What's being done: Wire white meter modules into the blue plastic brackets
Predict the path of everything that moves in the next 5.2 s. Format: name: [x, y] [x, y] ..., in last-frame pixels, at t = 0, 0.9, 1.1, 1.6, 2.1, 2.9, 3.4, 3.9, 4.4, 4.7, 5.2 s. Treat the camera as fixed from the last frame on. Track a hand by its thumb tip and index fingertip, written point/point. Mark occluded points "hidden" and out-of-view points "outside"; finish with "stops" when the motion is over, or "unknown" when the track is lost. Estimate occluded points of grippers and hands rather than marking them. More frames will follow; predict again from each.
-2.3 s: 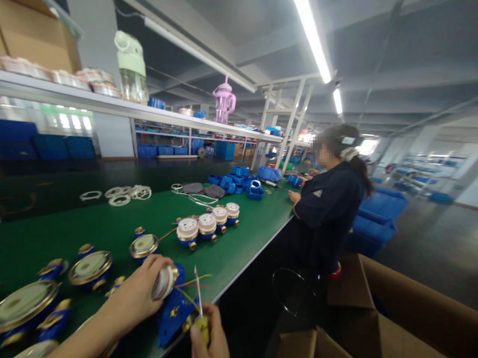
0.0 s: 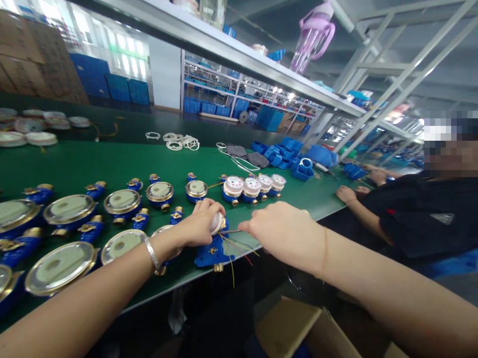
yellow and black screwdriver: [242, 231] [241, 228] [241, 224] [243, 216] [251, 231] [264, 227] [259, 218] stops
brass meter body with blue bracket: [214, 246] [214, 245] [215, 246] [215, 247] [217, 247] [218, 247] [219, 246] [223, 242] [229, 240] [232, 238] [226, 238]
white meter module with wires: [216, 222] [213, 223] [214, 224] [216, 224] [217, 226] [217, 225] [216, 223] [220, 220] [229, 218] [235, 217] [227, 217]
white plastic retaining ring: [219, 224] [216, 225] [218, 226] [218, 227] [220, 228] [221, 227] [221, 225] [195, 199] [194, 241] [211, 273] [210, 266]
left hand: [204, 239]/[223, 218] [205, 240]/[220, 216] [206, 240]/[221, 217] [206, 241]/[222, 217] [206, 241]/[223, 218] [210, 241]/[224, 219] [213, 239]/[223, 215] [205, 214]/[201, 190] [208, 254]/[197, 225] [227, 290]/[213, 255] [227, 269]/[214, 244]
right hand: [259, 230]/[248, 235] [254, 226]/[245, 230] [250, 224]/[243, 225] [248, 221]/[242, 221] [258, 231]/[245, 229] [268, 232]/[261, 223] [227, 234]/[231, 205] [221, 239]/[224, 209] [217, 231]/[225, 202] [223, 226]/[232, 202] [216, 224]/[223, 207]

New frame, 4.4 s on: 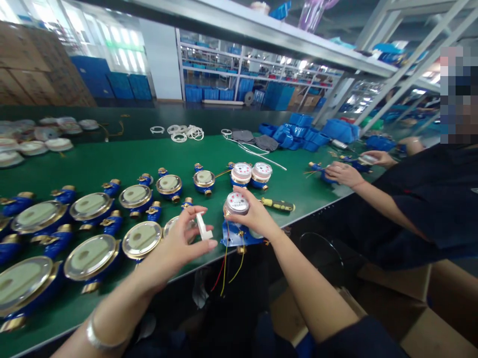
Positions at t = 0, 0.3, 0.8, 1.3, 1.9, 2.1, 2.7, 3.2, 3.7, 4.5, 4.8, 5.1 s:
brass meter body with blue bracket: [240, 226] [242, 223] [234, 223] [228, 225] [228, 225] [227, 226] [228, 224] [228, 220] [233, 221] [231, 224] [229, 223] [205, 247]
white meter module with wires: [238, 204] [244, 203] [236, 203] [230, 204] [228, 203] [228, 206] [229, 204] [229, 203] [231, 202] [225, 185] [208, 169] [201, 176]
white plastic retaining ring: [202, 228] [224, 257] [224, 251] [221, 254] [221, 252] [219, 253] [207, 270] [133, 151] [138, 166] stops
left hand: [218, 240]/[205, 212] [239, 272]/[224, 240] [238, 253]/[225, 230] [231, 248]/[221, 230] [233, 250]/[219, 227] [231, 250]/[218, 228] [216, 281]/[209, 231] [146, 145]/[137, 141] [216, 195]/[228, 170] [230, 188]/[229, 181] [195, 148]/[224, 167] [186, 156]/[221, 179]
right hand: [227, 217]/[233, 188] [232, 212]/[240, 188] [224, 211]/[230, 193] [219, 209]/[222, 191] [217, 215]/[219, 192] [218, 211]/[219, 194] [218, 212]/[220, 193] [221, 208]/[223, 193] [224, 217]/[232, 186] [222, 224]/[230, 197] [224, 222]/[233, 197] [234, 202]/[242, 178]

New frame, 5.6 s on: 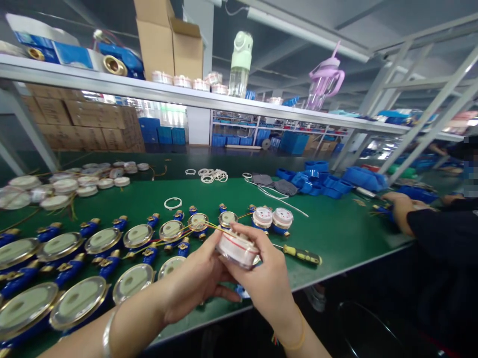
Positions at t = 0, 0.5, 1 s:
white meter module with wires: [238, 249] [230, 238] [212, 244]
left hand: [226, 228]/[255, 250] [221, 239]/[225, 235] [197, 232]/[211, 230]
right hand: [223, 256]/[232, 229] [244, 235]/[227, 226] [221, 249]/[216, 220]

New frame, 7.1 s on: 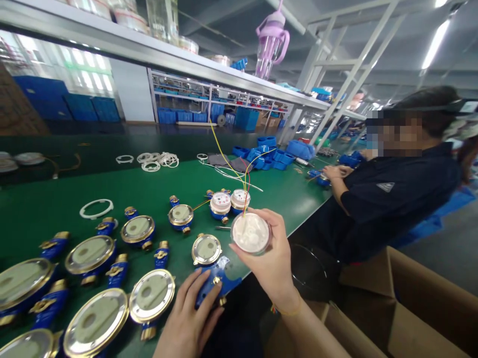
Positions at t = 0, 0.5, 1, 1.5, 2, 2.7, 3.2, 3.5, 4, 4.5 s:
brass meter body with blue bracket: [213, 267] [211, 269] [208, 269] [208, 271] [221, 266] [227, 256] [214, 253] [214, 254] [211, 252] [209, 254]
white meter module with wires: [251, 233] [268, 219] [228, 221] [318, 234] [310, 240] [338, 244] [322, 240] [314, 238] [218, 260] [216, 263]
left hand: [213, 304]/[220, 284] [216, 305]/[219, 285] [215, 306]/[219, 286] [216, 303]/[221, 285] [197, 264]/[227, 250] [219, 283]/[235, 256] [223, 274]/[220, 249] [215, 285]/[212, 260] [212, 300]/[212, 273] [207, 304]/[213, 282]
right hand: [234, 243]/[255, 214] [250, 227]/[280, 206] [224, 230]/[235, 204] [287, 237]/[341, 220] [305, 243]/[329, 225] [343, 241]/[358, 234] [335, 245]/[330, 229] [294, 247]/[320, 225] [219, 274]/[209, 252] [207, 279]/[209, 252]

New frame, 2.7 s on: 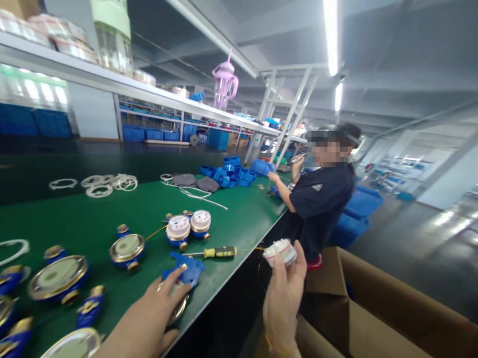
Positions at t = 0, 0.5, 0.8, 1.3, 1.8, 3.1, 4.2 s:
brass meter body with blue bracket: [181, 284] [165, 284] [165, 285] [160, 284] [157, 287] [162, 282] [161, 282]
white meter module with wires: [280, 254] [264, 252] [251, 252] [164, 292] [162, 297] [168, 294] [169, 292]
left hand: [169, 321]/[191, 283] [175, 308]/[174, 278] [163, 325]/[163, 294] [155, 346]/[160, 310] [147, 353]/[160, 322] [172, 314]/[161, 280] [174, 315]/[161, 280]
right hand: [281, 250]/[296, 242] [272, 256]/[272, 241] [236, 265]/[255, 239] [163, 310]/[154, 285] [149, 320]/[155, 285] [162, 318]/[162, 290] [164, 316]/[161, 288]

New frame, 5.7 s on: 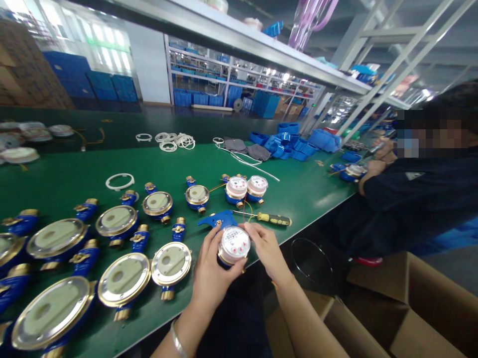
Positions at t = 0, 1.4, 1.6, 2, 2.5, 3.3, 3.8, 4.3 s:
white plastic retaining ring: [120, 181] hidden [108, 154] [239, 211] [227, 246] [222, 250] [220, 252] [216, 251]

